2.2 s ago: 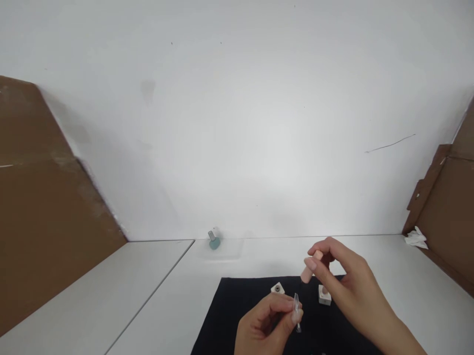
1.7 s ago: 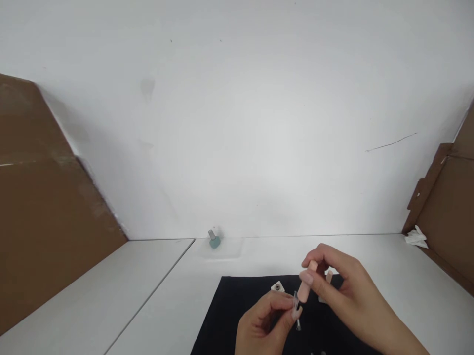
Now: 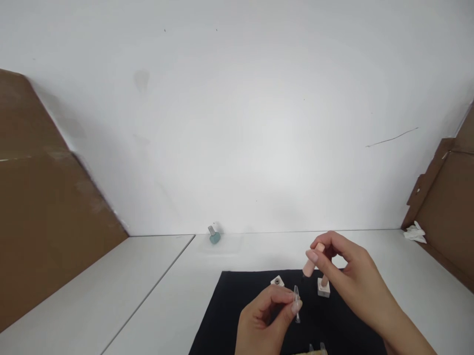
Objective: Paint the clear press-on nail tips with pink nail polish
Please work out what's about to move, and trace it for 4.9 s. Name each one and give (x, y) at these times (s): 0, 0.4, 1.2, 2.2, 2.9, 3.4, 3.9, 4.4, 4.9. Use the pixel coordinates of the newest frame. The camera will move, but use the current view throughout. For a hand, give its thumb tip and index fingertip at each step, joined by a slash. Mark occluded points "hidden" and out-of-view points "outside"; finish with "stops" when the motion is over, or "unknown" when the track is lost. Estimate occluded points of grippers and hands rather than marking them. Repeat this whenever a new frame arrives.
pink nail polish brush cap: (313, 261) (309, 265) (313, 265) (342, 244) (339, 242) (338, 243) (339, 250) (328, 255) (315, 272)
open square white nail polish bottle: (277, 282) (277, 282) (277, 282) (277, 282) (277, 282) (277, 282) (279, 286) (287, 258) (284, 265)
clear nail tip on a small metal stand: (297, 298) (301, 298) (305, 302) outside (312, 354) outside stops
left hand: (301, 300)/(294, 308) (298, 299)/(297, 310) (300, 304)/(304, 314) outside outside outside (280, 295)/(280, 282) (282, 264)/(285, 252) (279, 274)/(285, 257)
right hand: (305, 250)/(312, 262) (303, 256)/(311, 266) (304, 257)/(314, 267) (340, 231)/(343, 240) (335, 229)/(341, 240) (336, 231)/(341, 241) (336, 235)/(342, 247) (333, 253)/(330, 259) (319, 270)/(313, 272)

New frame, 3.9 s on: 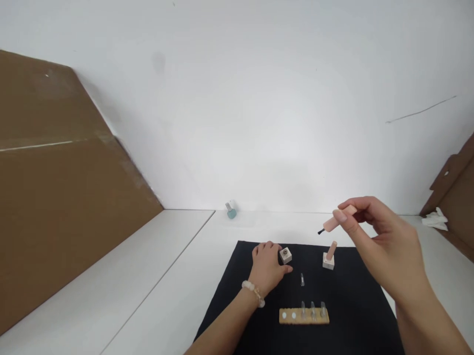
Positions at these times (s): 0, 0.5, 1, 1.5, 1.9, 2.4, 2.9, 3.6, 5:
pink nail polish brush cap: (337, 220) (324, 222) (309, 233) (306, 227) (307, 225) (308, 229) (312, 226) (326, 213) (293, 226)
open square white nail polish bottle: (285, 255) (291, 230) (287, 234) (286, 237) (285, 237) (286, 241) (293, 242) (282, 233) (275, 224)
left hand: (285, 262)/(285, 251) (286, 233)/(288, 223) (281, 239)/(287, 225) (286, 242)/(290, 229) (290, 237)/(292, 231) (297, 234)/(295, 246) (301, 237)/(304, 242) (278, 236)/(284, 226) (267, 225)/(282, 218)
right hand: (335, 206)/(341, 218) (329, 220)/(326, 226) (312, 232)/(307, 234) (313, 223)/(310, 227) (312, 219)/(309, 226) (309, 219)/(311, 227) (312, 217)/(314, 226) (332, 205)/(329, 210) (296, 229)/(293, 233)

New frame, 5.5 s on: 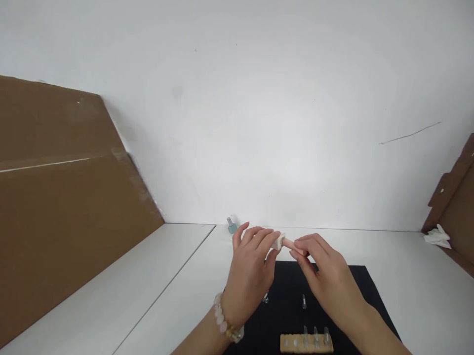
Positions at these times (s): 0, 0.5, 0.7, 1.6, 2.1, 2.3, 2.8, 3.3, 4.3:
pink nail polish brush cap: (293, 247) (317, 227) (318, 228) (291, 247) (293, 246) (297, 245) (309, 261) (313, 261) (324, 232)
open square white nail polish bottle: (278, 242) (276, 246) (277, 247) (276, 240) (273, 246) (283, 256) (310, 288) (316, 290) (288, 277)
left hand: (271, 243)/(284, 238) (274, 249)/(276, 242) (273, 250)/(277, 240) (269, 244)/(278, 234) (269, 247)/(281, 239) (283, 257)/(286, 249) (315, 288)/(311, 279) (322, 287)/(316, 283) (287, 282)/(289, 272)
right hand: (299, 248)/(295, 254) (321, 222)/(320, 227) (323, 222)/(321, 225) (301, 258)/(281, 251) (296, 243)/(297, 249) (298, 238)/(299, 245) (301, 241)/(296, 246) (304, 245)/(307, 251) (326, 221)/(328, 221)

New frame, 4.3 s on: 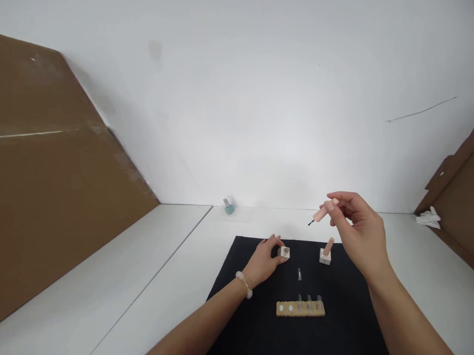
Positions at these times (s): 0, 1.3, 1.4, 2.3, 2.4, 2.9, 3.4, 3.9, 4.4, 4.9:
pink nail polish brush cap: (323, 211) (327, 212) (326, 212) (282, 247) (278, 248) (281, 250) (282, 234) (281, 252) (280, 246) (283, 239)
clear nail tip on a small metal stand: (300, 302) (302, 304) (302, 304) (269, 260) (266, 260) (269, 266) (272, 268) (272, 265) (275, 266) (277, 265)
left hand: (283, 258)/(285, 250) (300, 305)/(305, 313) (299, 305)/(303, 315) (270, 264)/(276, 266) (268, 263)/(275, 265) (272, 269)/(279, 272) (274, 272)/(280, 274) (275, 270)/(280, 275) (276, 269)/(283, 274) (278, 269)/(284, 274)
right hand: (326, 200)/(327, 200) (330, 201)/(330, 200) (329, 201)/(329, 201) (283, 235)/(279, 237) (279, 237)/(275, 239) (282, 236)/(279, 240) (285, 229)/(283, 233) (279, 238)/(279, 243) (282, 238)/(281, 244) (282, 235)/(283, 241)

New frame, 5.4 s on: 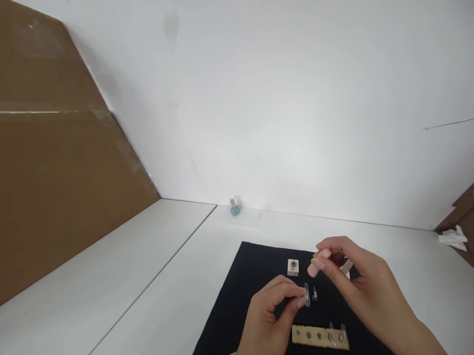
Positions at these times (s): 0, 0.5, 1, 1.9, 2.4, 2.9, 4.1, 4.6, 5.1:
pink nail polish brush cap: (318, 263) (317, 274) (309, 281) (325, 261) (319, 277) (319, 260) (378, 238) (392, 245) (380, 244)
clear nail tip on a small metal stand: (307, 295) (302, 291) (299, 290) (309, 304) (309, 302) (309, 301) (325, 331) (316, 328) (316, 328)
left hand: (301, 295)/(310, 301) (302, 294)/(303, 300) (302, 294)/(301, 301) (296, 301)/(312, 306) (294, 300)/(311, 302) (295, 301)/(311, 302) (326, 334)/(325, 338) (314, 328)/(317, 331) (310, 330)/(318, 331)
right hand: (315, 256)/(316, 262) (313, 262)/(315, 269) (311, 269)/(312, 277) (321, 253)/(321, 257) (318, 263)/(320, 272) (317, 257)/(318, 263) (380, 228)/(383, 232) (396, 232)/(394, 240) (383, 233)/(386, 239)

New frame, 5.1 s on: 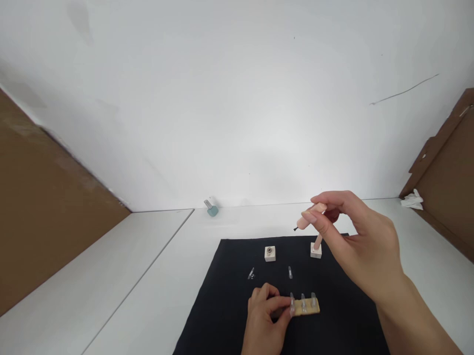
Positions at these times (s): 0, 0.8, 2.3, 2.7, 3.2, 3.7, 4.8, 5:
pink nail polish brush cap: (310, 216) (318, 215) (299, 221) (304, 220) (253, 260) hidden (256, 239) (259, 238)
open square white nail polish bottle: (270, 253) (270, 253) (270, 253) (270, 252) (253, 244) (246, 252) (239, 247) (242, 247)
left hand: (288, 305)/(294, 305) (280, 300)/(284, 301) (240, 304)/(247, 289) (270, 261)/(271, 250) (245, 250)/(250, 235) (235, 260)/(243, 243) (228, 235)/(244, 243) (229, 235)/(244, 246)
right hand: (313, 206)/(314, 211) (320, 204)/(321, 209) (300, 212)/(302, 213) (305, 211)/(308, 210) (265, 263)/(250, 254) unknown

